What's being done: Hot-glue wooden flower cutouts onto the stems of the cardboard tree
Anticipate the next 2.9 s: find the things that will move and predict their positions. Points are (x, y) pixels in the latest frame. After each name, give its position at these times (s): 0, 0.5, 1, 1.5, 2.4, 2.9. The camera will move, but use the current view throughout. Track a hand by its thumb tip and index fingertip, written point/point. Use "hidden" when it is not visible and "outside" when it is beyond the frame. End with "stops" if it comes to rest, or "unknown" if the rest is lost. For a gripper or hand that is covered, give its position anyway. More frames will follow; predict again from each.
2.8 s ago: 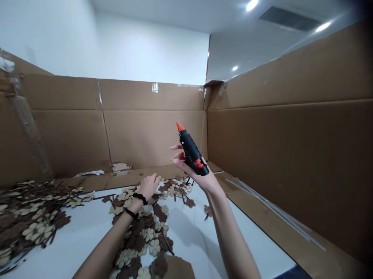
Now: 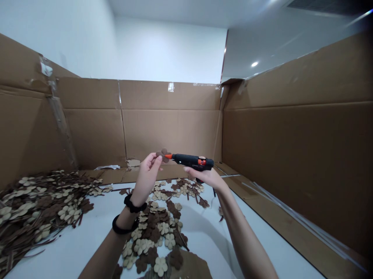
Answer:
black and orange hot glue gun: (191, 161) (196, 152) (199, 151) (199, 150) (194, 152) (193, 153)
brown wooden flower with stem: (164, 156) (166, 157) (176, 160) (176, 160) (174, 162) (171, 160)
left hand: (162, 155)/(167, 155) (164, 156)/(169, 159) (163, 160)/(171, 160) (166, 193)/(165, 197) (171, 163)/(166, 168) (168, 162)/(162, 168)
right hand: (183, 169)/(191, 173) (181, 161)/(181, 157) (184, 160)/(190, 159) (184, 159)/(191, 159) (181, 161)/(186, 160) (179, 160)/(183, 160)

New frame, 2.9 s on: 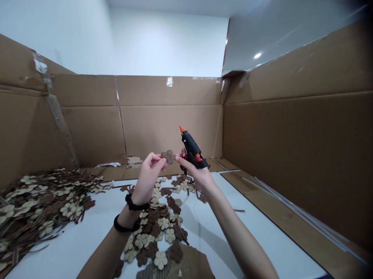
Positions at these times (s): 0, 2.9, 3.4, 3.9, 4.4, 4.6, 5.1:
black and orange hot glue gun: (192, 149) (229, 139) (210, 145) (185, 156) (183, 155) stops
brown wooden flower with stem: hidden hidden (166, 157) (159, 153) stops
right hand: (177, 157)/(181, 156) (210, 145)/(211, 132) (198, 151)/(196, 146) (183, 164)/(178, 162) (181, 161)/(176, 165) (183, 159)/(179, 168) (185, 158)/(183, 169)

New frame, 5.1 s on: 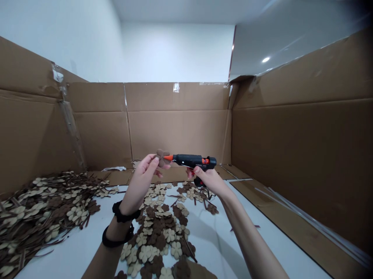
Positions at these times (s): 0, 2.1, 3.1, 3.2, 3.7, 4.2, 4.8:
black and orange hot glue gun: (192, 161) (210, 155) (212, 153) (212, 153) (214, 152) (208, 156) (199, 158)
brown wooden flower with stem: (163, 158) (182, 167) (185, 163) (185, 162) (186, 159) (180, 160) (174, 168)
brown wooden flower cutout: hidden hidden hidden hidden (187, 184) (176, 164) (174, 169)
left hand: (160, 156)/(166, 156) (170, 200)/(165, 204) unknown
right hand: (194, 166)/(191, 177) (191, 165)/(195, 162) (194, 161)/(199, 156) (194, 161)/(199, 157) (196, 157)/(200, 156) (190, 160)/(193, 159) (183, 166)/(186, 166)

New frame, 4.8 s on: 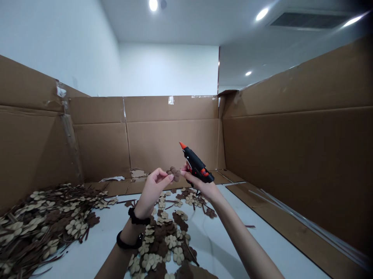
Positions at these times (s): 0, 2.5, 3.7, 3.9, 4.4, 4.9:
black and orange hot glue gun: (195, 164) (291, 161) (276, 149) (258, 150) (214, 165) (204, 172)
brown wooden flower with stem: hidden hidden hidden hidden (184, 179) (171, 171)
left hand: (174, 174)/(167, 180) (79, 233)/(87, 220) unknown
right hand: (182, 171)/(184, 171) (263, 151)/(273, 148) (250, 149)/(252, 154) (239, 153)/(242, 157) (208, 174)/(206, 174) (200, 183)/(195, 180)

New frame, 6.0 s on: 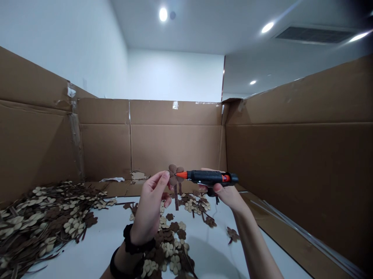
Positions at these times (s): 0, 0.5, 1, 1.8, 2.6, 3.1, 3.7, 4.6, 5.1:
black and orange hot glue gun: (208, 177) (208, 177) (207, 173) (205, 170) (205, 168) (209, 168) (199, 170) (194, 172) (192, 175)
brown wooden flower with stem: (175, 174) (176, 175) (164, 168) (181, 183) (180, 180) (183, 177) (179, 179) (174, 178) (174, 180)
left hand: (171, 171)/(175, 176) (170, 171)/(175, 175) (158, 167)/(162, 167) (176, 179)/(179, 183) (172, 208)/(171, 209) (174, 217)/(171, 216) (174, 181)/(167, 185) (172, 177)/(168, 183) (174, 179)/(168, 169)
right hand: (214, 187)/(195, 177) (216, 185)/(202, 186) (204, 181)/(205, 183) (189, 179)/(191, 180) (189, 177)/(195, 178) (192, 175)/(196, 177) (187, 176)/(190, 177) (180, 179)/(182, 179) (179, 182)/(183, 180)

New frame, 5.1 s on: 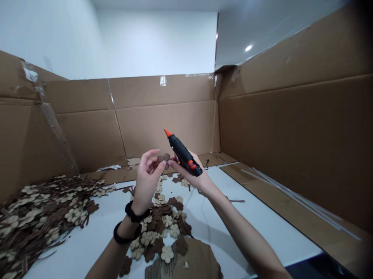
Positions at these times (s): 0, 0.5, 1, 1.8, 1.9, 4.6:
black and orange hot glue gun: (182, 153) (181, 153) (232, 132) (230, 128) (226, 129) (179, 151)
brown wooden flower with stem: (164, 161) (165, 161) (111, 161) hidden hidden hidden
brown wooden flower cutout: (164, 162) (165, 162) (111, 161) hidden hidden hidden
left hand: (164, 160)/(158, 151) (166, 162)/(164, 152) (109, 158)/(108, 155) (188, 186)/(189, 183) (186, 184)/(187, 185) (150, 152)/(153, 151)
right hand: (169, 162)/(174, 160) (168, 165)/(171, 161) (207, 137)/(213, 140) (213, 132)/(215, 136) (211, 133)/(212, 137) (179, 150)/(181, 160)

